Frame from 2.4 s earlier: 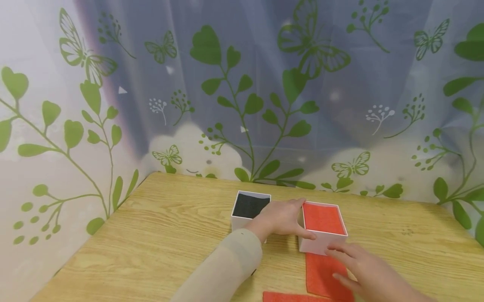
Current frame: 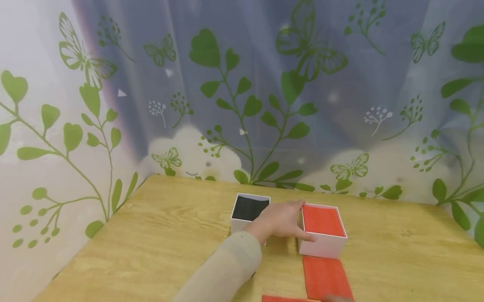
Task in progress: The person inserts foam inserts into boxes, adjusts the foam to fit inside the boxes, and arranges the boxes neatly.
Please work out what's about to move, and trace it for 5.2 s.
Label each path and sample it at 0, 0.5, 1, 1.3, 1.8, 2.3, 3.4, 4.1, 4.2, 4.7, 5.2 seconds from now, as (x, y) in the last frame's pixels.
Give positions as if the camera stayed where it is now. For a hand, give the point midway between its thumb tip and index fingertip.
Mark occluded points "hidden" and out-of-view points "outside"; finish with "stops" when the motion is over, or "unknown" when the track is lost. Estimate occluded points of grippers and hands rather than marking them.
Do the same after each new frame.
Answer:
red foam sheet: hidden hidden (326, 294) (327, 288) (328, 284) (329, 282) (331, 254) (327, 242) (327, 241) (325, 233) (325, 226)

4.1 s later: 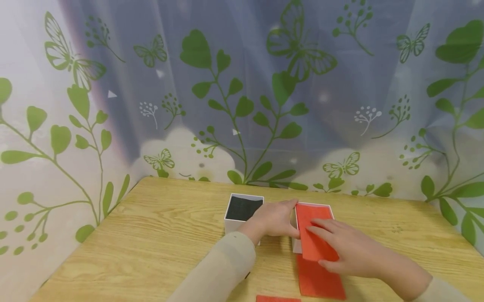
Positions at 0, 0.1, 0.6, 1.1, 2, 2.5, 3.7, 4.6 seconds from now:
red foam sheet: (319, 241) (319, 239) (318, 231) (317, 224) (315, 219) stops
right hand: (308, 240) (309, 239) (309, 235) (309, 232) (307, 226) (304, 229) (304, 234) (328, 232)

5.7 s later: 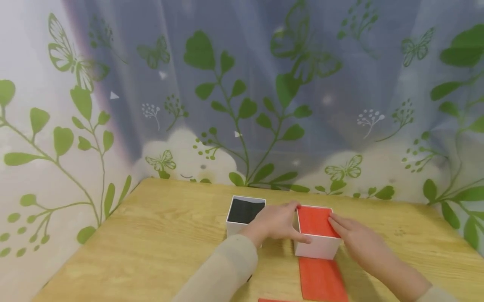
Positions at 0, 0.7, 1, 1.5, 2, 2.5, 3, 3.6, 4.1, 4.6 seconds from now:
right hand: (333, 224) (331, 227) (316, 235) (308, 235) (308, 227) (301, 211) (319, 213) (329, 219) (335, 230) (332, 231)

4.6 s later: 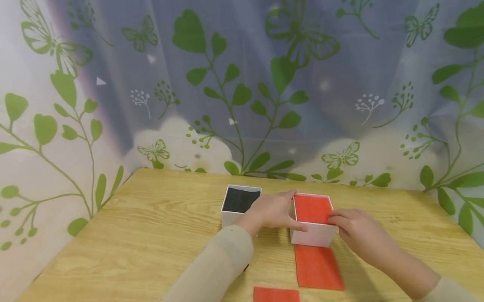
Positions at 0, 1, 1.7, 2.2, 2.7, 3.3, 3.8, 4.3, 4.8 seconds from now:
red foam sheet: (277, 295) (277, 295) (272, 292) (271, 292) (282, 291) (294, 289) (311, 273) (318, 258) (321, 245)
right hand: (327, 221) (293, 266) (266, 297) outside unknown

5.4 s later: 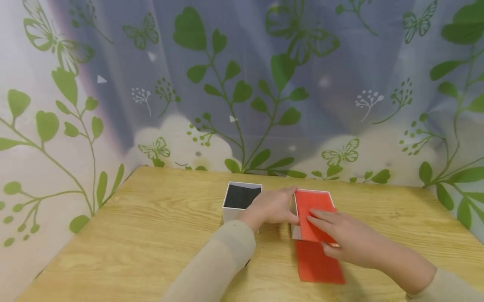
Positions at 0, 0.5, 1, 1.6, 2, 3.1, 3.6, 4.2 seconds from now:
red foam sheet: (318, 222) (317, 216) (316, 211) (317, 209) stops
right hand: (311, 226) (311, 225) (310, 218) (308, 215) (308, 214) (308, 222) (309, 216) (307, 214)

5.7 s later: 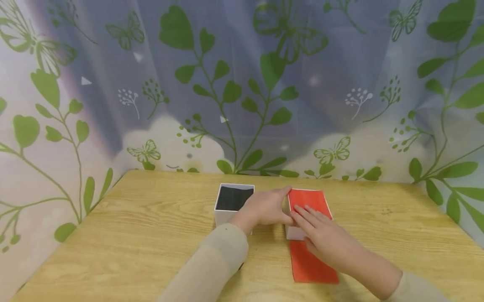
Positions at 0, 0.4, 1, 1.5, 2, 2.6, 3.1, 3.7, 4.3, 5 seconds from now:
right hand: (295, 222) (296, 221) (298, 225) (299, 223) (320, 221) (316, 215) (314, 212) (308, 213) (301, 213) (318, 219)

